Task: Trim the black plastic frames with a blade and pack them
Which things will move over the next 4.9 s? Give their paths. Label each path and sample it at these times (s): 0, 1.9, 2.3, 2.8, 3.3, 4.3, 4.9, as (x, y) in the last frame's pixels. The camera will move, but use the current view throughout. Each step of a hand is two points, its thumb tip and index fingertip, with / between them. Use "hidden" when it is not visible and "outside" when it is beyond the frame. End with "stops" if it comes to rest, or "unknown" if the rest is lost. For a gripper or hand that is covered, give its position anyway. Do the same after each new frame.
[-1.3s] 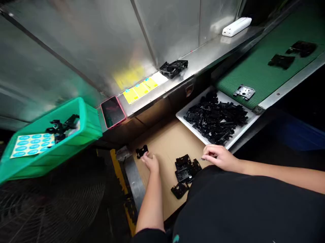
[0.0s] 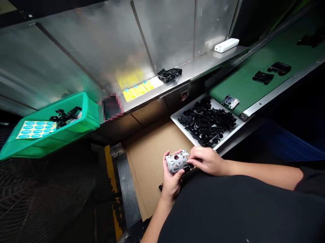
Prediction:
black plastic frame: (177, 161) (198, 164) (207, 151) (218, 145) (232, 145) (208, 152) (187, 156)
small trimming knife: (193, 160) hidden (221, 146) (235, 137) (239, 126) (229, 137) (206, 142)
left hand: (182, 169)/(168, 152) (196, 169)/(186, 155) (220, 165)/(190, 146) (228, 155)/(199, 140) (241, 162)/(212, 138) (224, 163)/(188, 148) (188, 163)/(181, 155)

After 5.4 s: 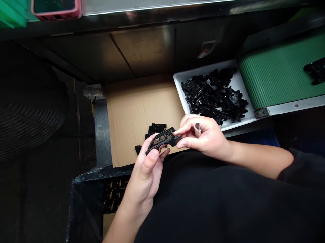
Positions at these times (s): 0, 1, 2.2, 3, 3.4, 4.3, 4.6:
black plastic frame: (162, 140) (194, 141) (235, 149) (237, 145) (228, 149) (177, 172) (162, 181)
small trimming knife: (197, 130) (246, 138) (291, 137) (295, 135) (282, 137) (230, 155) (217, 161)
left hand: (153, 147)/(159, 134) (203, 169)/(171, 136) (250, 179)/(212, 134) (249, 174)/(222, 131) (240, 175)/(211, 136) (193, 193)/(147, 163) (179, 202)/(128, 177)
right hand: (175, 151)/(178, 138) (219, 158)/(214, 142) (263, 160)/(259, 145) (266, 156)/(262, 142) (258, 159)/(252, 144) (208, 184)/(200, 163) (197, 194)/(188, 173)

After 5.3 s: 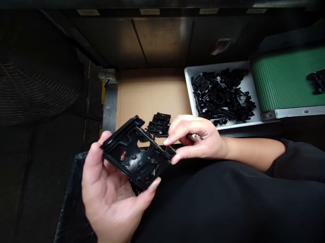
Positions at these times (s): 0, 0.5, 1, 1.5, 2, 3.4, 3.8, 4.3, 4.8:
black plastic frame: (136, 155) (78, 202) outside (117, 213) (144, 204) hidden hidden hidden hidden
black plastic frame: hidden hidden hidden hidden hidden (175, 124) (198, 129) (213, 143) (230, 146)
small trimming knife: (196, 138) (140, 173) (73, 222) (115, 214) (131, 196) hidden (217, 114) (251, 119) (259, 118)
left hand: (158, 178)/(96, 147) (122, 212)/(27, 206) outside (118, 210)/(114, 208) (145, 201)/(143, 201) (179, 133)/(174, 122) (194, 136)/(181, 117) (225, 164)/(196, 117) (233, 173)/(208, 119)
right hand: (172, 165)/(167, 150) (116, 211)/(108, 192) outside/(49, 242) (113, 225)/(107, 218) (129, 203)/(131, 201) (174, 135)/(173, 116) (207, 124)/(196, 110) (235, 136)/(225, 118) (246, 142)/(233, 118)

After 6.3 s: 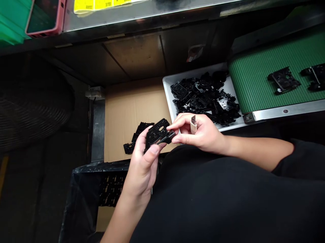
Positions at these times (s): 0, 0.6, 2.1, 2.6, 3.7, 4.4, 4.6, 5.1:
black plastic frame: (159, 135) (153, 148) (148, 154) (141, 149) (145, 153) (128, 172) (118, 184) (113, 228)
small trimming knife: (193, 125) (197, 138) (197, 140) (190, 132) (194, 135) (175, 160) (157, 184) (120, 226)
left hand: (157, 143)/(154, 125) (170, 170)/(136, 147) (173, 177)/(113, 142) (166, 171)/(108, 140) (169, 169)/(112, 144) (152, 187)/(94, 169) (127, 199)/(102, 174) (117, 221)/(111, 222)
right hand: (172, 144)/(169, 131) (179, 159)/(170, 145) (177, 161)/(169, 148) (172, 157)/(163, 144) (177, 161)/(169, 146) (158, 181)/(150, 168) (144, 196)/(132, 193) (115, 237)/(115, 231)

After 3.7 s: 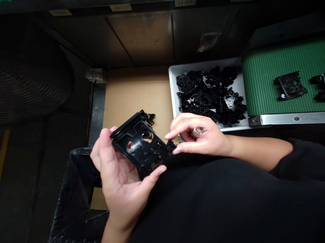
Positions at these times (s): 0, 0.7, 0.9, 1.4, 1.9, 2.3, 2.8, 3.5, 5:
black plastic frame: (141, 145) (121, 162) (110, 172) (105, 209) (135, 207) hidden hidden hidden hidden
black plastic frame: hidden hidden hidden hidden hidden hidden (142, 121) (147, 119) (157, 145)
small trimming knife: (197, 132) (173, 156) (150, 177) (110, 210) (120, 207) (121, 202) (150, 171) (176, 135) (199, 122)
left hand: (165, 164)/(105, 131) (145, 180)/(83, 155) (118, 188)/(95, 160) (109, 203)/(104, 203) (136, 206)/(134, 205) (118, 193)/(115, 192) (146, 126)/(136, 115) (142, 118)/(142, 113) (171, 168)/(130, 122)
right hand: (175, 157)/(168, 140) (152, 175)/(145, 161) (136, 188)/(124, 184) (105, 219)/(106, 214) (116, 213)/(120, 211) (116, 207)/(118, 205) (141, 176)/(139, 176) (167, 137)/(164, 137) (179, 150)/(164, 112)

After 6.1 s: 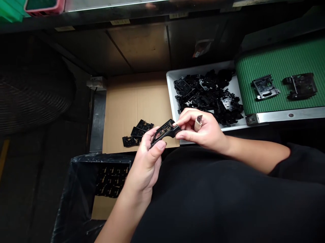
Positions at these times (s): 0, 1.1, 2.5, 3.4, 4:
black plastic frame: (164, 133) (153, 142) (157, 137) (155, 149) (154, 156)
small trimming knife: (198, 123) (199, 135) (193, 124) (206, 137) (208, 142)
left hand: (163, 139)/(160, 127) (170, 170)/(121, 124) (150, 149)/(148, 126) (170, 178)/(138, 149) (176, 186)/(142, 169)
right hand: (175, 142)/(177, 129) (179, 156)/(174, 143) (171, 149)/(173, 135) (184, 164)/(178, 151) (185, 167)/(180, 155)

